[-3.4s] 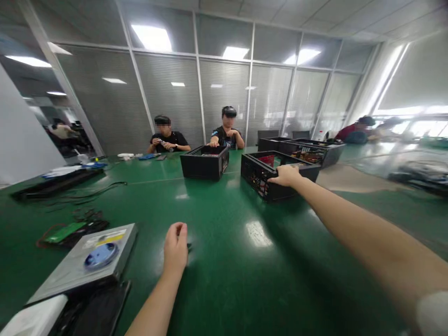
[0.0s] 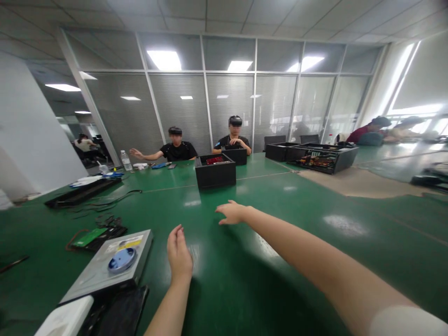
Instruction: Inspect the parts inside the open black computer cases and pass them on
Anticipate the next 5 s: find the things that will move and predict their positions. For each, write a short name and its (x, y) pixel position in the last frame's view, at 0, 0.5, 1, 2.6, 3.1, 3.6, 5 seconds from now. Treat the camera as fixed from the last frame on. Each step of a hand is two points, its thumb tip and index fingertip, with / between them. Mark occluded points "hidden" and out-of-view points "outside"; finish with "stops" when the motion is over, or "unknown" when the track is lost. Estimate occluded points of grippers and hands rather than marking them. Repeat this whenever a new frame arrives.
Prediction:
open black computer case with small red card: (235, 156) (235, 156) (327, 206) hidden (318, 285) (316, 271) (246, 170)
small red graphics card: hidden hidden hidden (251, 225) (262, 223) stops
left hand: (179, 232)/(182, 226) (187, 229)/(191, 227) (192, 228)/(195, 227) unknown
right hand: (220, 223)/(216, 211) (272, 217)/(268, 206) (316, 204)/(323, 193) (261, 212)/(259, 216) (283, 221)/(276, 214) outside/(318, 333) (287, 222)/(283, 217)

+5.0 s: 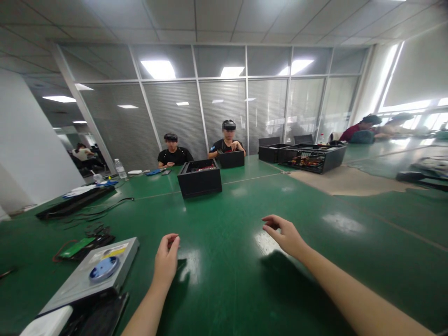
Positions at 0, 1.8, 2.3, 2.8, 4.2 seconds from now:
large red and black graphics card: (202, 165) (202, 165) (246, 235) (246, 213) (190, 172)
left hand: (177, 238)/(177, 237) (189, 240)/(187, 240) (192, 243)/(190, 243) (192, 243)/(190, 244) (159, 241)/(148, 236)

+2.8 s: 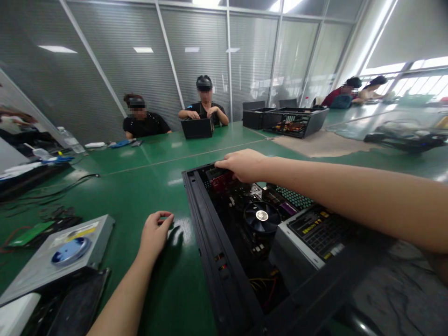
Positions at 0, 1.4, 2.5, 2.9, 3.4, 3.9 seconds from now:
open black computer case with large red card: (277, 243) hidden (159, 156) stops
open black computer case with small red card: (197, 128) (197, 128) (255, 157) (282, 171) (278, 241) (278, 241)
large red and black graphics card: (230, 181) (162, 140) stops
small red graphics card: (177, 132) (177, 132) (177, 132) (177, 132) (177, 132) (232, 190)
left hand: (173, 215)/(172, 216) (130, 217)/(115, 214) (152, 217)/(148, 211) (154, 216)/(149, 210) (156, 214)/(149, 210) (161, 215)/(155, 209)

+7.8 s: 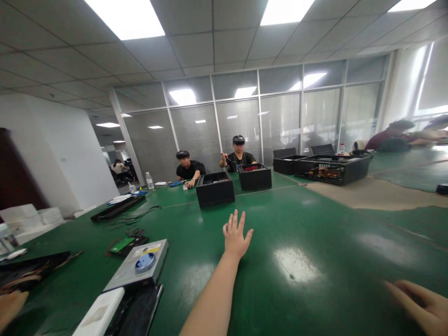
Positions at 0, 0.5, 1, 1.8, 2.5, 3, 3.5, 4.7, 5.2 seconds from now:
open black computer case with large red card: (255, 177) (255, 177) (265, 203) (294, 274) (294, 274) (294, 274) (287, 270) (227, 187) (227, 187)
open black computer case with small red card: (215, 189) (215, 189) (215, 189) (215, 189) (215, 189) (215, 189) (215, 189) (215, 189) (313, 191)
large red and black graphics card: (253, 168) hidden hidden (268, 223) (263, 213) (260, 217) (262, 213) hidden hidden
left hand: (249, 229)/(243, 212) (229, 247)/(226, 229) (224, 238)/(219, 227) (216, 235)/(215, 226) (217, 232)/(215, 225) (216, 231)/(215, 224) (215, 229)/(214, 223) (207, 233)/(203, 225) (215, 233)/(210, 225)

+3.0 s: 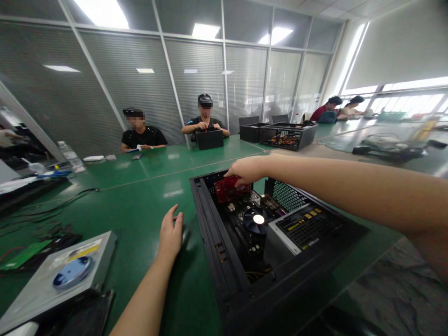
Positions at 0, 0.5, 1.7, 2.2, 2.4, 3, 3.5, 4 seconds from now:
open black computer case with large red card: (270, 241) (266, 239) (190, 158) stops
open black computer case with small red card: (209, 139) (209, 139) (209, 139) (283, 156) (280, 157) (281, 191) (184, 154) (184, 154)
small red graphics card: hidden hidden hidden hidden hidden (264, 173) (228, 206) (229, 208)
left hand: (181, 213)/(178, 204) (179, 211)/(176, 203) (169, 217)/(161, 209) (179, 215)/(172, 206) (183, 215)/(177, 206) (177, 213)/(174, 206) (171, 214)/(174, 207) (178, 211)/(179, 205)
right hand: (236, 184)/(230, 179) (320, 312)/(325, 308) (270, 203)/(265, 196) (284, 156)/(289, 148) (280, 155)/(287, 150) (265, 225)/(278, 208) (240, 207)/(237, 195) (244, 208)/(236, 204)

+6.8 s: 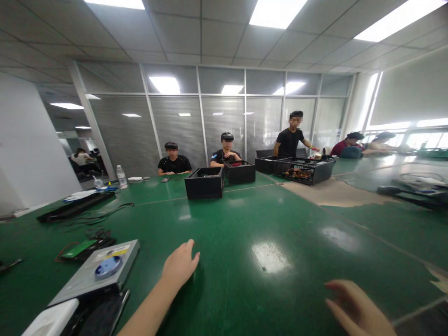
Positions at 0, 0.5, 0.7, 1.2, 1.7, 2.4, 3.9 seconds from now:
open black computer case with large red card: (240, 172) (269, 194) (271, 194) (264, 234) (280, 282) (280, 282) (269, 291)
large red and black graphics card: (239, 164) (239, 164) (239, 164) (239, 164) (253, 239) (249, 217) (322, 243)
left hand: (197, 252)/(195, 248) (203, 266)/(201, 269) (209, 272)/(207, 275) (194, 248)/(194, 246) (188, 248)/(189, 244) (196, 253)/(196, 248) (224, 242)/(211, 258)
right hand: (328, 302)/(327, 289) (272, 195)/(278, 188) (273, 196)/(279, 189) (248, 287)/(257, 259) (256, 256)/(251, 236) (241, 215)/(232, 206) (316, 281)/(317, 251)

